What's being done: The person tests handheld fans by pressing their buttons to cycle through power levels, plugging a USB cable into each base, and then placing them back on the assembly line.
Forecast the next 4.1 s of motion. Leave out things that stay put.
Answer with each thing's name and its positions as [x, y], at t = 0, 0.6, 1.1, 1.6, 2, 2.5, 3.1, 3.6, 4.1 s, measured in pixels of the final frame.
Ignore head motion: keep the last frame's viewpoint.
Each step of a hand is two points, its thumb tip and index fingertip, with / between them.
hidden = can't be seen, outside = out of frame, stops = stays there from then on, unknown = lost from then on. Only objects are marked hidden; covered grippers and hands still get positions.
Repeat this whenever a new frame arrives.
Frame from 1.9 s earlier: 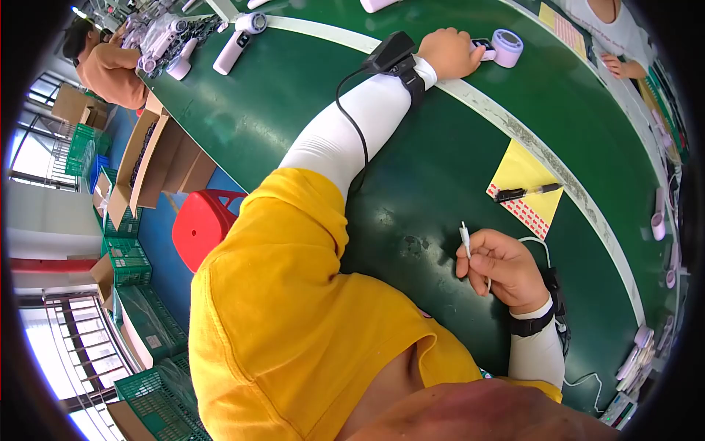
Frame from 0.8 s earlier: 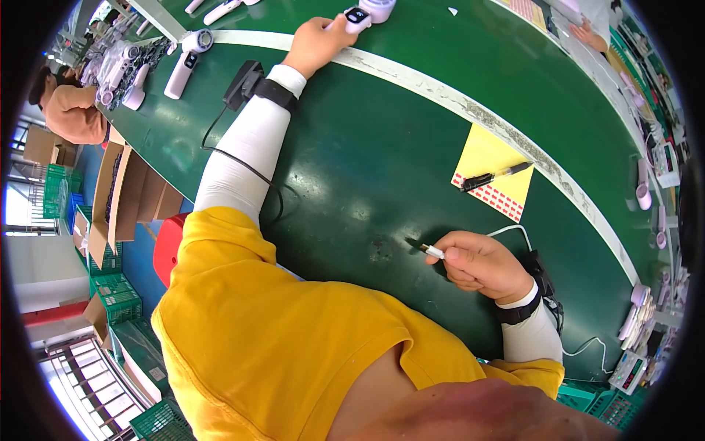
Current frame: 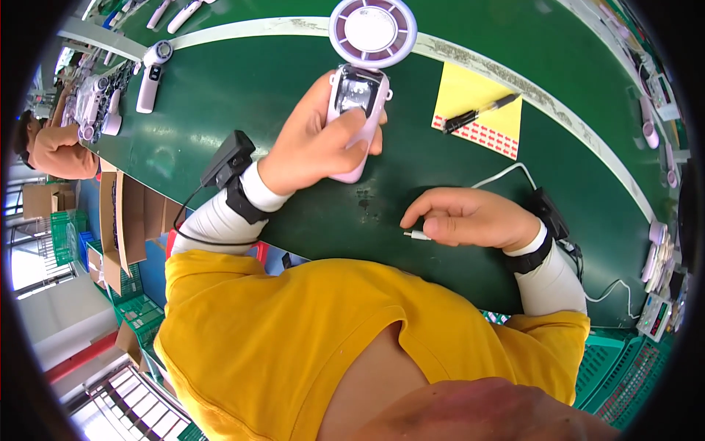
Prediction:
lilac handheld fan: [361, 88] [373, 109] [375, 108] [373, 107] [382, 103] [397, 111] stops
lilac handheld fan: hidden hidden hidden hidden hidden hidden hidden outside [305, 51]
left hand: [363, 131]/[373, 87] [369, 144]/[378, 101] [370, 143]/[380, 106] [370, 143]/[381, 109] [375, 140]/[376, 106] [291, 15]/[280, 8] outside outside [307, 78]/[309, 50]
right hand: [423, 226]/[405, 226] [420, 232]/[408, 237] [420, 233]/[408, 236] [420, 233]/[408, 236] [418, 232]/[407, 235] [425, 229]/[411, 231] [439, 233]/[425, 232] [431, 228]/[417, 230] [430, 226]/[416, 226]

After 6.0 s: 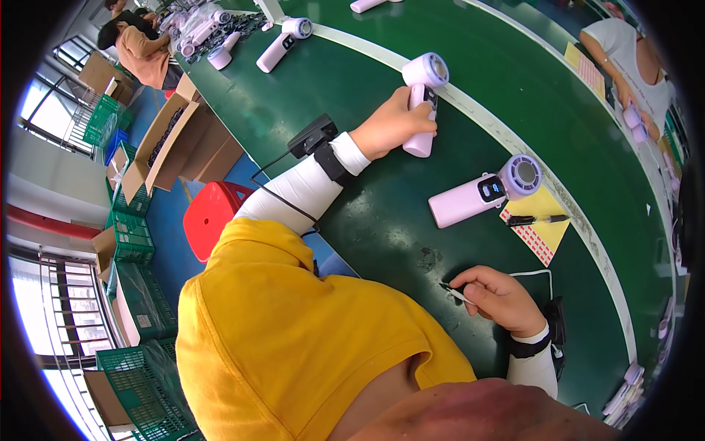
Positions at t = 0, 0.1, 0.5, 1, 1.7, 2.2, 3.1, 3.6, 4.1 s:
lilac handheld fan: [423, 103] [421, 103] [413, 106] [391, 109] [309, 89] [274, 62] [282, 68] stops
left hand: [434, 117]/[430, 106] [432, 115]/[424, 103] [399, 105]/[394, 87] [376, 129]/[412, 121] [317, 87]/[319, 77] [280, 57]/[272, 45] [298, 66]/[284, 51] [275, 51]/[265, 55] [283, 49]/[274, 48]

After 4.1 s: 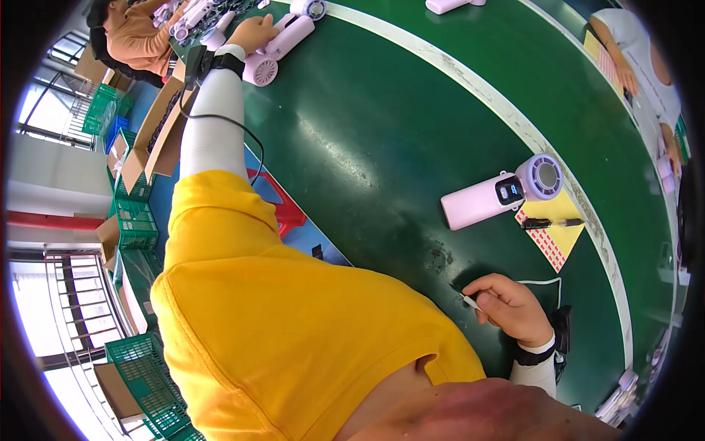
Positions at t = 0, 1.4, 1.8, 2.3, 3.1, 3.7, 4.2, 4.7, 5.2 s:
lilac handheld fan: [502, 193] [502, 193] [502, 193] [502, 193] [502, 193] [502, 193] [524, 201] [592, 196] [639, 318]
lilac handheld fan: [279, 49] [279, 49] [277, 54] [285, 75] [259, 44] stops
lilac handheld fan: [290, 19] [295, 18] [295, 23] [310, 46] [280, 15] stops
white USB cable: [470, 301] [467, 303] [466, 303] [466, 302] [465, 303] [456, 308] [441, 337] [654, 300] hidden
left hand: [281, 28]/[271, 27] [298, 30]/[278, 23] [298, 41]/[278, 29] [309, 66]/[299, 38] [283, 33]/[271, 23] [464, 171]/[463, 155] [512, 222]/[519, 179] [572, 243]/[576, 213] [574, 324]/[608, 257]
right hand: [480, 300]/[468, 294] [477, 300]/[464, 298] [478, 302]/[465, 300] [476, 299]/[463, 296] [476, 303]/[464, 299] [470, 308]/[457, 299] [447, 345]/[442, 333] [643, 317]/[631, 291] unknown

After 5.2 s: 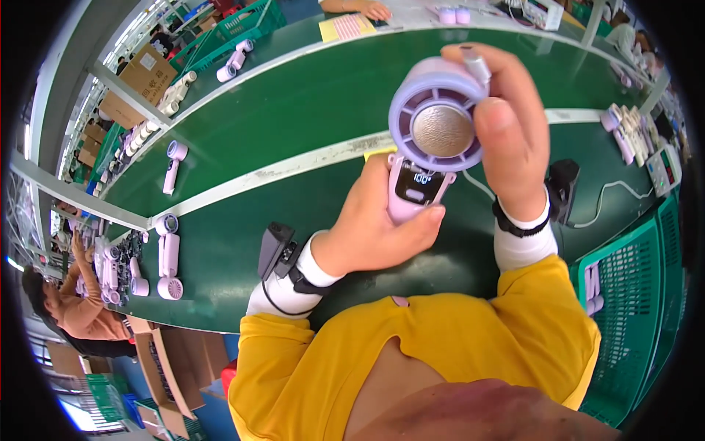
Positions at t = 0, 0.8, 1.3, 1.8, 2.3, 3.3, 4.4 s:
lilac handheld fan: [424, 160] [423, 171] [162, 272] [217, 422] [234, 424] [341, 198] [314, 167]
white USB cable: [477, 66] [484, 96] [481, 109] [459, 113] [451, 98] [420, 194] [387, 159]
left hand: [439, 209]/[407, 157] [433, 214]/[418, 148] [160, 258]/[207, 108] outside/[176, 408] outside/[178, 389] [329, 197]/[377, 154] [362, 190]/[343, 117]
right hand: [493, 87]/[454, 47] [477, 135]/[450, 69] [502, 90]/[453, 90] [474, 100]/[445, 102] [454, 107]/[441, 101] [418, 202]/[421, 202] [386, 160]/[397, 173]

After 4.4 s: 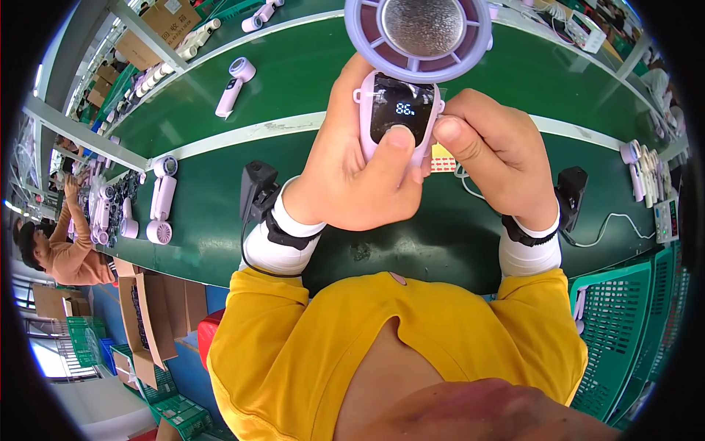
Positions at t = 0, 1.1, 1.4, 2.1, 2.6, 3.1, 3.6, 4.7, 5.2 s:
lilac handheld fan: [404, 99] [308, 39] [330, 49] stops
lilac handheld fan: [233, 87] [233, 87] [233, 87] [277, 67] [337, 93] [371, 118] [441, 164] [183, 358] [159, 326]
white USB cable: [441, 127] [648, 149] [653, 152] [644, 155] [633, 137] [492, 45] [525, 73] [503, 99] [511, 84]
left hand: [406, 153]/[405, 71] [339, 65]/[328, 52] [310, 61]/[299, 56] [291, 81]/[289, 64] [348, 127]/[343, 81] [374, 156]/[385, 108] [422, 209]/[423, 161] [233, 370]/[196, 307] [264, 423]/[187, 402]
right hand: [443, 126]/[446, 145] [650, 157]/[621, 139] [663, 170]/[633, 145] [656, 172]/[624, 143] [652, 146]/[619, 121] [510, 83]/[480, 50] [536, 121]/[483, 56] [551, 110]/[514, 64] [512, 95]/[496, 70]

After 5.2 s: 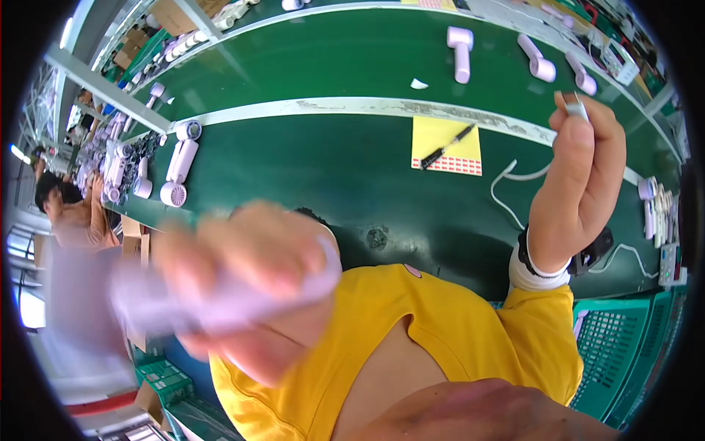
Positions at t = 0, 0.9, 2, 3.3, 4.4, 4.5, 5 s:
lilac handheld fan: [176, 298] [462, 131] [343, 65] [483, 42] stops
white USB cable: [575, 109] [485, 173] [544, 114] [452, 172] [430, 174] stops
left hand: [287, 416]/[206, 392] [431, 151]/[478, 113] [354, 127]/[364, 54] [346, 68]/[335, 72] [348, 77]/[343, 73] stops
right hand: [576, 120]/[563, 92] [490, 177]/[488, 187] [541, 124]/[527, 130] [358, 190]/[369, 190] [333, 247]/[339, 241] stops

